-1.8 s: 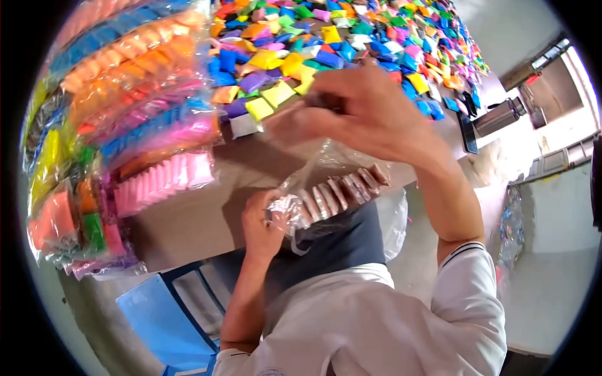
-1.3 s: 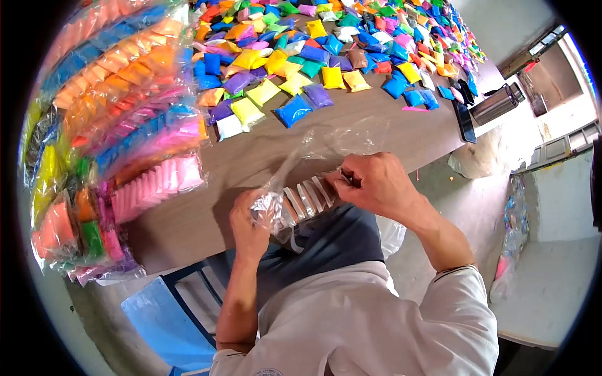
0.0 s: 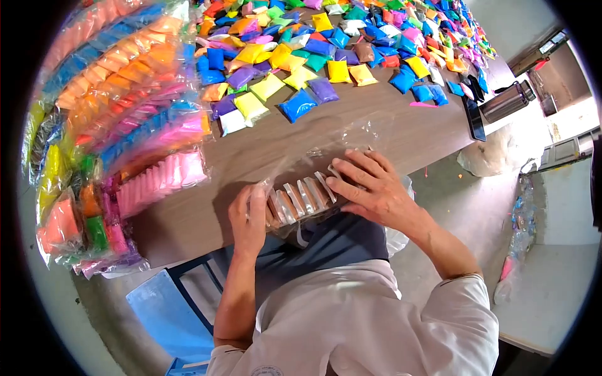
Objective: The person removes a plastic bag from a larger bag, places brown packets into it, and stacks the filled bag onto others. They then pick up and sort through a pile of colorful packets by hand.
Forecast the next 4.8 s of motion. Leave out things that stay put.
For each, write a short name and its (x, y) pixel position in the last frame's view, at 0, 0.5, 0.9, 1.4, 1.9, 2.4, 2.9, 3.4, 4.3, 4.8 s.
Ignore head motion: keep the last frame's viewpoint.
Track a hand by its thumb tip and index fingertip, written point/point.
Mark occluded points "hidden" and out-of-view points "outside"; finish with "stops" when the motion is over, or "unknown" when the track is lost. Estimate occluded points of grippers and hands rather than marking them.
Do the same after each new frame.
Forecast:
clear plastic bag of brown packets: (318, 191) (299, 177) (308, 166) (310, 161) (310, 165) (328, 162) (324, 167) (315, 171) (329, 167) (325, 171)
left hand: (260, 190)/(264, 187) (220, 166)/(229, 169) (289, 153)/(281, 149) (300, 149)/(290, 152) (297, 165)/(288, 161) (294, 164)/(288, 165) (291, 168)/(286, 169) (291, 168)/(287, 171) (299, 171)/(290, 170) (296, 170)/(289, 172)
right hand: (351, 207)/(333, 181) (341, 177)/(324, 163) (334, 164)/(325, 154) (318, 172)/(311, 146) (322, 157)/(319, 154) (368, 151)/(368, 127) (359, 149)/(354, 129) (336, 162)/(331, 142) (371, 123)/(370, 114) (364, 155)/(364, 143)

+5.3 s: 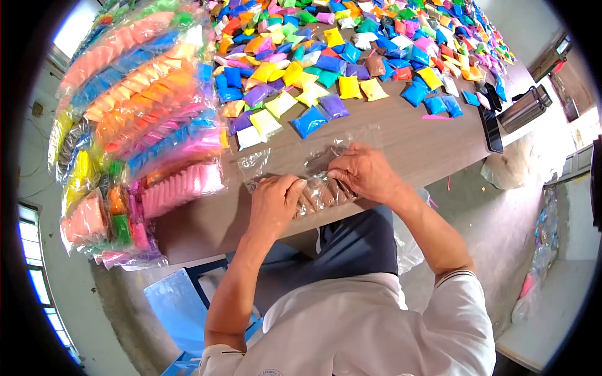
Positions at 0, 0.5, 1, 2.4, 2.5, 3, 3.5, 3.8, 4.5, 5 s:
clear plastic bag of brown packets: (320, 188) (321, 189) (323, 189) (318, 191) (318, 191) (308, 192) (310, 193) (308, 194) (316, 192) (321, 190)
left hand: (303, 182)/(296, 186) (310, 182)/(299, 181) (311, 181)/(301, 183) (287, 175)/(283, 171) (256, 167)/(256, 169) (228, 166)/(244, 189) (244, 162)/(249, 190) (241, 179)/(249, 203) (252, 197)/(249, 208) (251, 198)/(249, 209)
right hand: (331, 177)/(334, 169) (331, 175)/(336, 169) (327, 162)/(330, 155) (326, 181)/(325, 169) (327, 180)/(326, 171) (328, 187)/(327, 183) (328, 189)/(325, 184) (329, 189)/(326, 184) (361, 165)/(370, 157) (388, 118)/(383, 144)

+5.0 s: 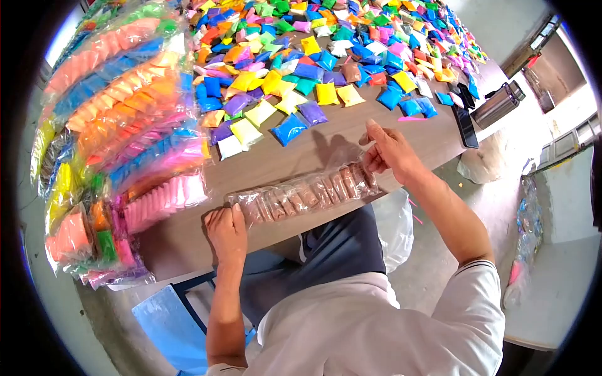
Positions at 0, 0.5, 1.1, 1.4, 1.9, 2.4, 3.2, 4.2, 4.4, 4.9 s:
clear plastic bag of brown packets: (306, 195) (303, 192) (305, 188) (305, 189) (303, 190) (299, 193) (299, 194) (294, 195) (293, 194) (285, 178)
right hand: (368, 122)/(363, 146) (363, 132)/(366, 141) (366, 149)/(371, 144) (363, 154)/(361, 142) (363, 157)/(359, 142) (353, 177)/(353, 156) (315, 208)/(306, 181) (319, 203)/(308, 188) (321, 199)/(311, 187) (318, 183)/(311, 174)

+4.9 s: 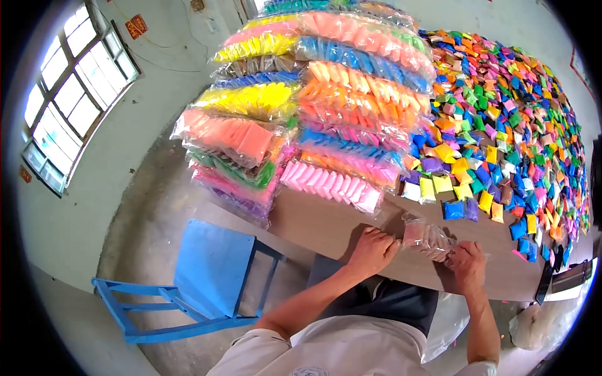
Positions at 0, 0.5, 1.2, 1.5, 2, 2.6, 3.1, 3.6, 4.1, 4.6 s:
clear plastic bag of brown packets: (435, 242) (424, 228) (418, 212) (412, 209) (391, 202) (310, 80) (231, 74) (243, 80) (232, 78) (252, 77)
right hand: (454, 259)/(455, 251) (439, 233)/(441, 237) (430, 211)/(428, 221) (424, 209)/(423, 219) (407, 210)/(407, 210) (329, 69)/(337, 83) (230, 56)/(232, 66) (227, 48)/(236, 44) (245, 85)/(240, 76) (425, 203)/(429, 208)

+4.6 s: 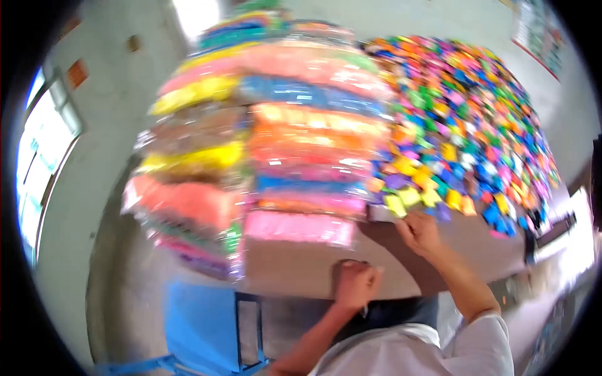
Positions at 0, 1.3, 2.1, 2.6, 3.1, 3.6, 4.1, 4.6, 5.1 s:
left hand: (381, 273)/(370, 281) (454, 279)/(445, 278) (451, 278)/(447, 276) (450, 279)/(446, 278) (448, 281)/(450, 274) (449, 281)/(443, 282) stops
right hand: (399, 225)/(405, 228) (450, 233)/(446, 245) (438, 240)/(439, 247) (433, 225)/(434, 228) (377, 156)/(383, 138) (387, 172)/(389, 157) (418, 174)/(421, 162) (413, 183)/(417, 173) (448, 166)/(453, 160)

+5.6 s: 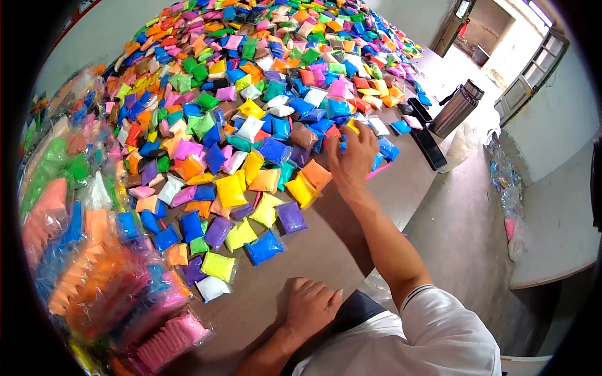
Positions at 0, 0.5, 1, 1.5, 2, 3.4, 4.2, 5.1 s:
blue packet: (346, 156) (346, 155) (345, 157) (326, 177) (330, 175) (337, 271) (272, 275) (264, 295)
left hand: (338, 292)/(328, 300) (339, 293)/(328, 300) (338, 293)/(330, 297) (339, 293)/(330, 298) (339, 293)/(329, 299) (333, 289)/(327, 296) (340, 297)/(334, 298) (339, 299)/(338, 286)
right hand: (333, 136)/(345, 128) (337, 149)/(360, 144) (332, 145)/(345, 146) (339, 145)/(339, 145) (323, 180)/(336, 170) (337, 272)/(332, 265) (276, 272)/(278, 261) (274, 290)/(271, 272)

